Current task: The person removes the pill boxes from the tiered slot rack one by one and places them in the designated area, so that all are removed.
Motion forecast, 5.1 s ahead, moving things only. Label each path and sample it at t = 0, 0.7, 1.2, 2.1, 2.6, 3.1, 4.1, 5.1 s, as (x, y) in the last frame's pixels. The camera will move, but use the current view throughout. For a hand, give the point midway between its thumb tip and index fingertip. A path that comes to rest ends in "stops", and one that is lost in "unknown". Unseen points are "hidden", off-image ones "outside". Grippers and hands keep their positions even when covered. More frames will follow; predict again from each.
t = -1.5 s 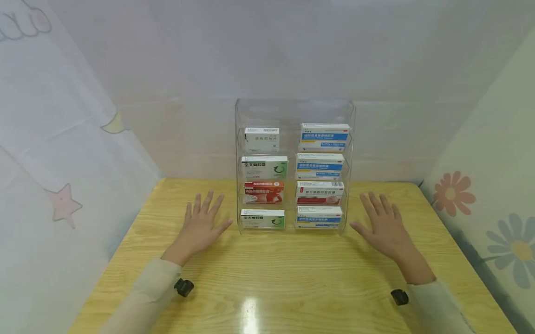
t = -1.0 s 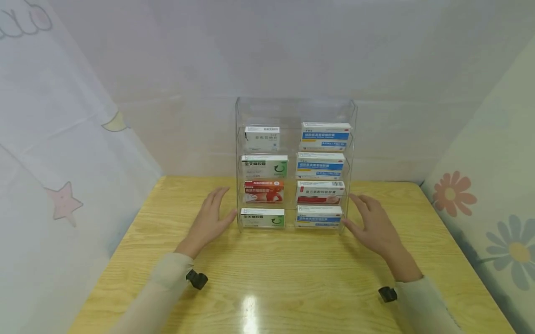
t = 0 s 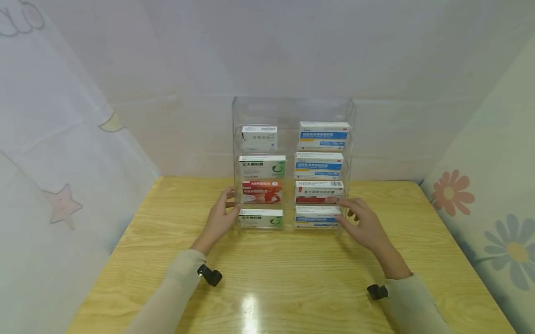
white and blue pill box: (318, 217) (317, 218) (319, 217) (328, 212) (341, 214) (355, 221) (375, 231) (369, 221)
right hand: (330, 211) (322, 213) (324, 212) (338, 206) (354, 212) (369, 217) (389, 222) (380, 208)

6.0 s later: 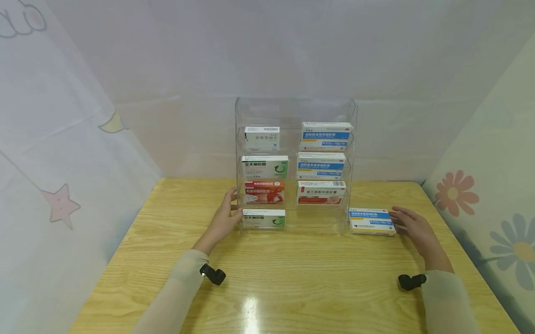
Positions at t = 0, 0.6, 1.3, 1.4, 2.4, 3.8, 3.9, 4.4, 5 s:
white and green pill box: (263, 219) (263, 219) (263, 219) (263, 219) (263, 219) (263, 220) (263, 220) (263, 220) (272, 211)
right hand: (389, 209) (382, 207) (337, 210) (331, 210) (292, 212) (275, 214) (274, 215) (273, 216) (284, 208)

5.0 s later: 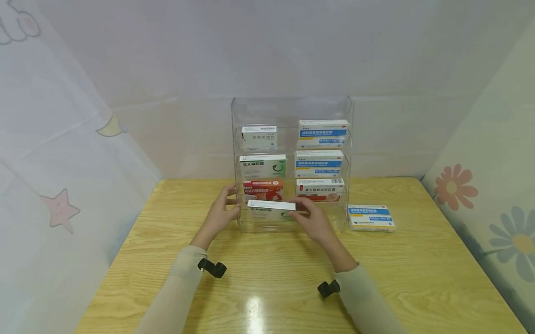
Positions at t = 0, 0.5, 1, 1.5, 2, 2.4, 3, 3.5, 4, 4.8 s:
white and green pill box: (271, 211) (285, 216) (300, 221) (317, 224) (335, 226) (349, 228) (373, 232) (390, 236) (413, 233) (425, 227)
right hand: (283, 207) (296, 209) (312, 212) (329, 216) (348, 218) (363, 220) (387, 222) (403, 224) (423, 222) (442, 218)

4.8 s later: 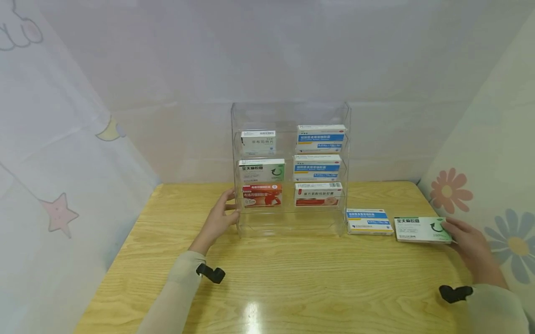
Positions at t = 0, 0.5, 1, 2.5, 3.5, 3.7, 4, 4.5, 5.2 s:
right hand: (438, 220) (432, 220) (431, 221) (359, 189) (340, 186) (337, 186) (331, 185) (326, 186) (325, 187)

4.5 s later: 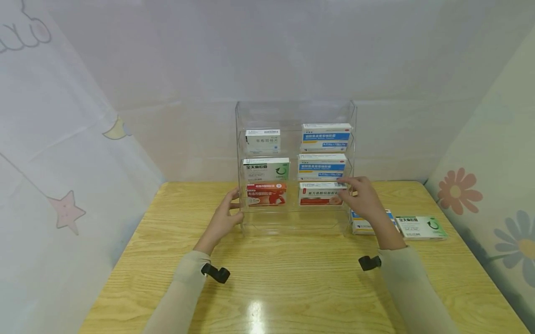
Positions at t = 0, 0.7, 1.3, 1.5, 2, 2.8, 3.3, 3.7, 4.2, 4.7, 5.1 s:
white pill box with red stripe: (323, 194) (323, 194) (327, 188) (330, 181) (334, 182) (337, 207) (343, 222) (352, 231) (362, 240) (375, 248) (383, 252)
right hand: (331, 186) (330, 187) (335, 182) (337, 180) (345, 180) (351, 201) (355, 213) (364, 221) (375, 228) (385, 235) (392, 239)

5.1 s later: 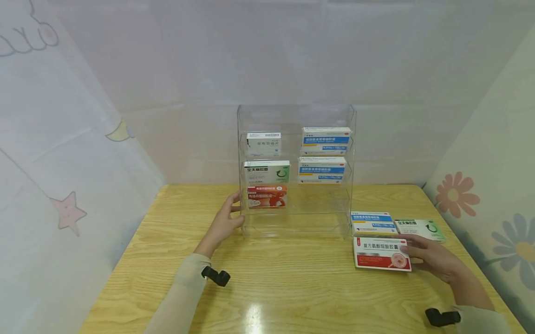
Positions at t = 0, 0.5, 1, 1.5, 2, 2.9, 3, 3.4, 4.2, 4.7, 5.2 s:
right hand: (391, 241) (397, 244) (396, 244) (398, 242) (377, 229) (329, 213) (325, 211) (309, 201) (289, 191) (282, 191) (274, 192)

